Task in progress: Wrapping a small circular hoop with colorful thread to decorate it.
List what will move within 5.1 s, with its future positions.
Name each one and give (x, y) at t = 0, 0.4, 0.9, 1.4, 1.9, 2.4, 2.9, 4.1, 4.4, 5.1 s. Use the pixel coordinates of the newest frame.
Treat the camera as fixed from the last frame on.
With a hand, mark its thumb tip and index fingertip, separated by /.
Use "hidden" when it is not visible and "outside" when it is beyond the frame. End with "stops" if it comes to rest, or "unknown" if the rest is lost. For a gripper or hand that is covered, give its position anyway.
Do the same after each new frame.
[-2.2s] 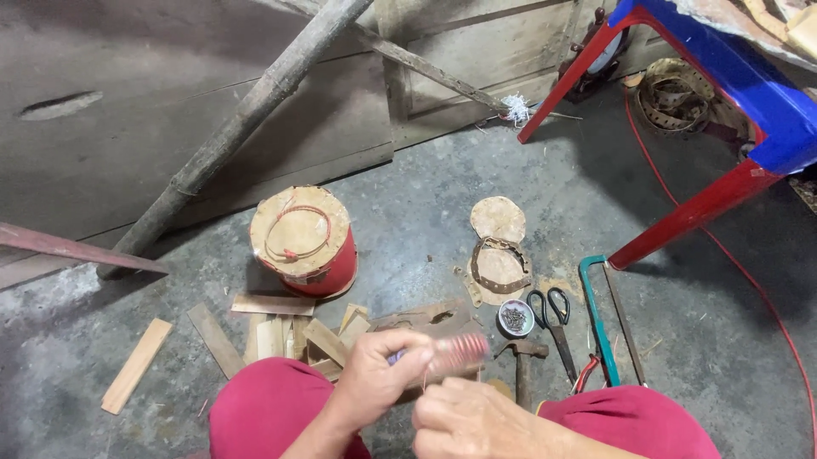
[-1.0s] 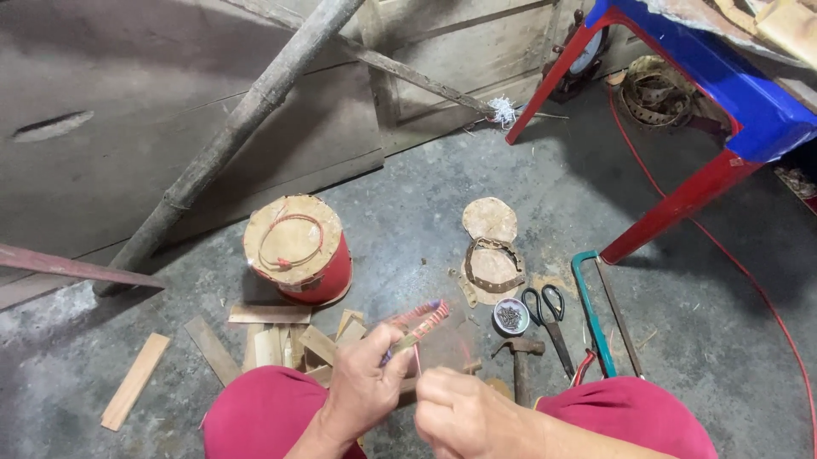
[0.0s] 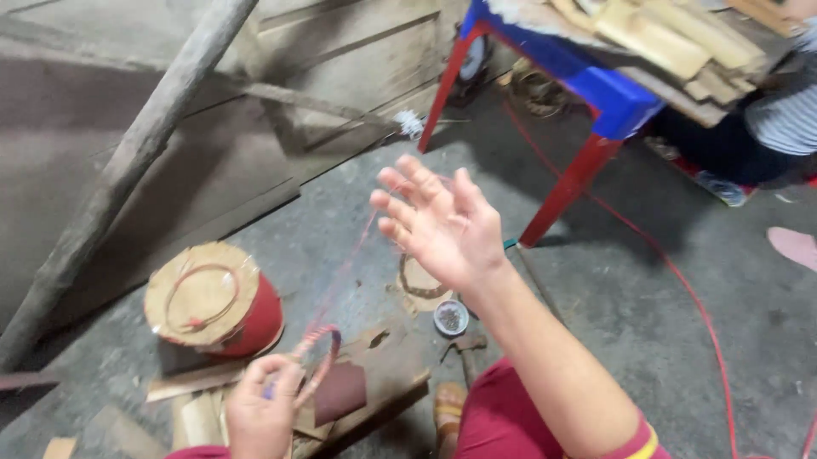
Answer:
small thread-wrapped hoop: (310, 366) (267, 360) (286, 328) (324, 347) (303, 341) (306, 365) (317, 327) (305, 340) (324, 364) (306, 349)
red wrapping thread: (347, 268) (248, 216) (277, 391) (328, 433) (320, 429) (313, 426) (305, 423) (311, 374) (313, 372) (339, 274)
left hand: (296, 366)/(296, 369) (214, 353)/(222, 374) (260, 343)/(260, 358) (308, 363)/(317, 373) (321, 375)/(320, 380) (361, 393)/(350, 368) (295, 350)/(294, 360) (310, 371)/(317, 378) (372, 407)/(364, 401) (291, 359)/(288, 366)
right hand: (439, 183)/(381, 184) (422, 213)/(409, 200) (299, 398)/(303, 398) (326, 309)/(341, 335) (319, 383)/(340, 400) (316, 344)/(343, 356) (311, 357)/(298, 354) (314, 421)/(315, 431) (337, 370)/(348, 382) (337, 328)/(326, 324)

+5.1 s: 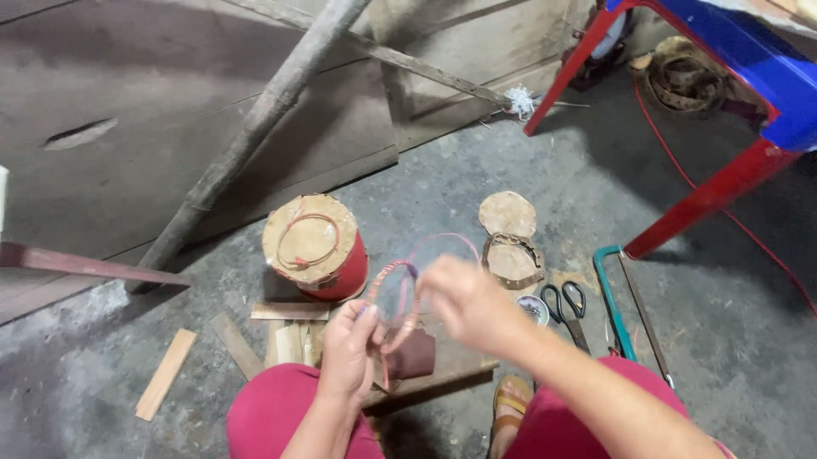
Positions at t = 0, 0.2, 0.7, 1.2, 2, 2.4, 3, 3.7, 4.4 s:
small thread-wrapped hoop: (393, 303) (408, 294) (422, 371) (394, 298) (420, 343) (415, 302) (436, 353) (419, 325) (433, 341)
red wrapping thread: (440, 240) (391, 374) (373, 404) (401, 358) (464, 404) (386, 386) (392, 405) (444, 439) hidden
left hand: (379, 309)/(375, 315) (383, 307)/(379, 316) (398, 323)/(405, 337) (398, 328)/(399, 324) (434, 350)/(428, 348) (393, 310)/(383, 329) (412, 340)/(422, 352) (434, 375)/(426, 376) (430, 375)/(404, 391)
right hand: (430, 291)/(421, 285) (402, 337)/(407, 334) (423, 315)/(426, 341) (409, 367)/(425, 384) (425, 306)/(431, 315) (403, 352)/(405, 336) (432, 315)/(425, 332) (428, 364)/(440, 384) (445, 376)/(472, 406)

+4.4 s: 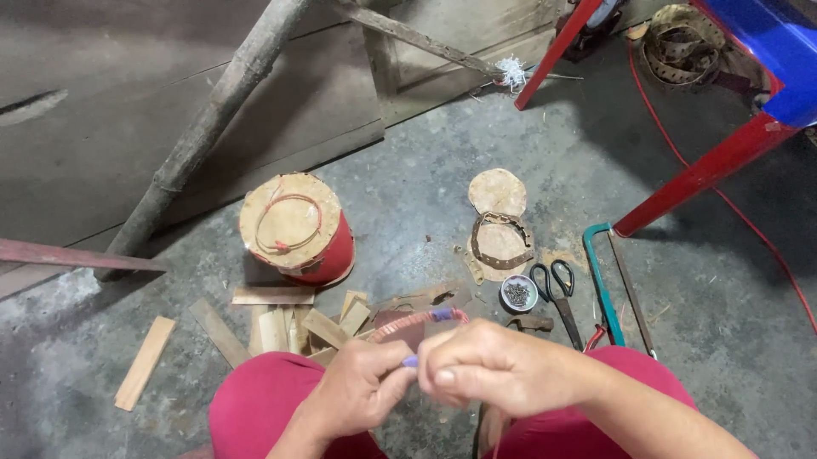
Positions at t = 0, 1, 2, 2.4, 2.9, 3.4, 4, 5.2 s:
small thread-wrapped hoop: (419, 331) (402, 350) (430, 371) (427, 306) (411, 339) (418, 323) (429, 351) (393, 312)
red wrapping thread: hidden (459, 402) (360, 423) (400, 418) (435, 338) hidden hidden hidden
left hand: (416, 367)/(390, 384) (428, 373)/(427, 370) (416, 333)/(430, 338) (411, 331)/(408, 339) (460, 373)/(434, 375) (419, 337)/(409, 342) (402, 315)/(406, 340) (430, 361)/(419, 367)
right hand: (431, 379)/(460, 407) (391, 314)/(398, 333) (425, 340)/(435, 369) (431, 353)/(443, 383) (422, 314)/(432, 333) (427, 273)/(418, 274) (408, 354)/(408, 363) (431, 325)/(439, 344)

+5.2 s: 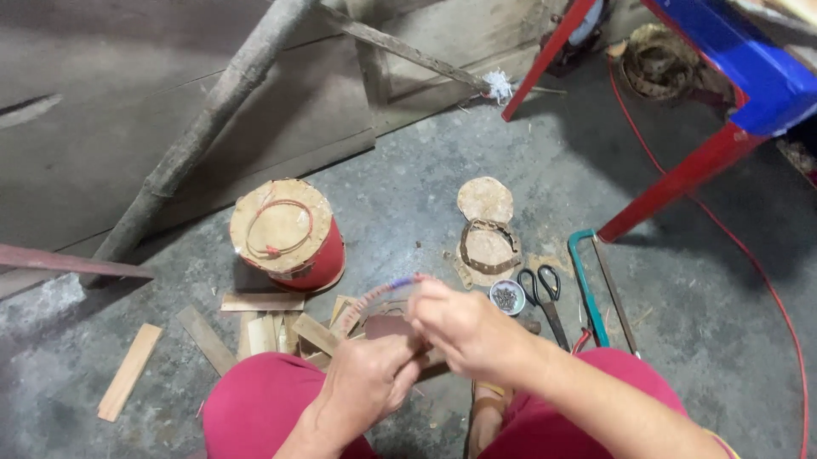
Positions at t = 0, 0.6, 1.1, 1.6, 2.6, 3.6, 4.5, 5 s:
small thread-wrapped hoop: (383, 312) (400, 333) (383, 291) (436, 298) (395, 324) (413, 293) (417, 306) (425, 346)
left hand: (419, 359)/(409, 366) (404, 345)/(399, 339) (371, 309)/(368, 317) (398, 337)/(410, 345) (446, 374)/(429, 352) (376, 307)/(375, 324) (396, 334)/(381, 357) (446, 372)/(425, 368)
right hand: (421, 323)/(428, 341) (403, 288)/(401, 300) (389, 342)/(389, 348) (419, 320)/(428, 348) (406, 318)/(433, 327) (403, 353)/(406, 354) (402, 376)/(411, 389) (420, 325)/(433, 336)

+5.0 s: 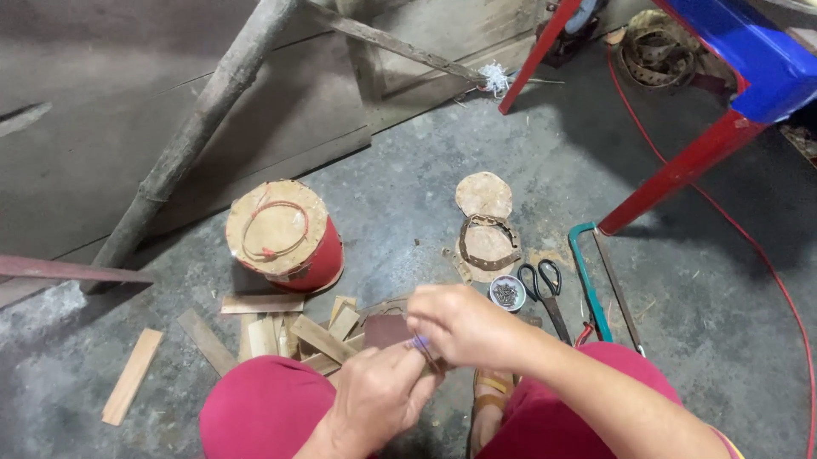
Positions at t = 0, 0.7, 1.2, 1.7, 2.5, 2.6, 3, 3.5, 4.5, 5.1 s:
small thread-wrapped hoop: (419, 344) (407, 303) (418, 301) (385, 289) (383, 326) (380, 334) (400, 332) (405, 288) (407, 296) (396, 300)
red wrapping thread: hidden (394, 344) hidden hidden hidden hidden (372, 301) hidden hidden hidden
left hand: (440, 370)/(419, 366) (387, 318)/(384, 320) (389, 325)/(389, 338) (380, 332)/(387, 346) (417, 370)/(405, 376) (420, 365)/(402, 361) (391, 336)/(390, 332) (371, 311)/(371, 324) (403, 331)/(400, 348) (415, 358)/(410, 374)
right hand: (412, 323)/(426, 334) (408, 327)/(401, 322) (395, 359)/(403, 370) (393, 367)/(411, 380) (394, 319)/(412, 332) (387, 316)/(405, 329) (401, 283)/(393, 285) (394, 341)/(405, 329) (403, 396)/(419, 396) (405, 334)/(421, 344)

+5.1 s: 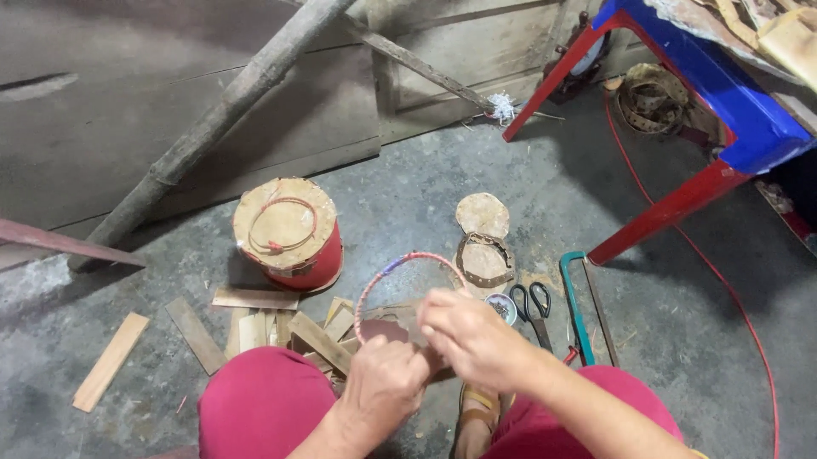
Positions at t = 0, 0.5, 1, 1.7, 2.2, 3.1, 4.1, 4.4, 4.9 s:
small thread-wrapped hoop: (408, 300) (423, 354) (428, 316) (411, 293) (404, 292) (388, 324) (416, 278) (448, 295) (415, 281)
red wrapping thread: hidden (393, 312) hidden hidden hidden hidden hidden hidden (393, 359)
left hand: (422, 358)/(416, 373) (394, 345)/(405, 341) (401, 318)/(390, 329) (403, 339)/(411, 323) (417, 337)/(407, 355) (425, 355)/(427, 344) (396, 316)/(385, 312) (399, 331)/(412, 340) (404, 332)/(408, 343)
right hand: (420, 331)/(433, 342) (411, 284)/(417, 295) (404, 340)/(410, 339) (426, 354)/(422, 367) (429, 350)/(431, 368) (399, 315)/(421, 328) (415, 336)/(409, 342) (428, 349)/(425, 367) (417, 359)/(422, 373)

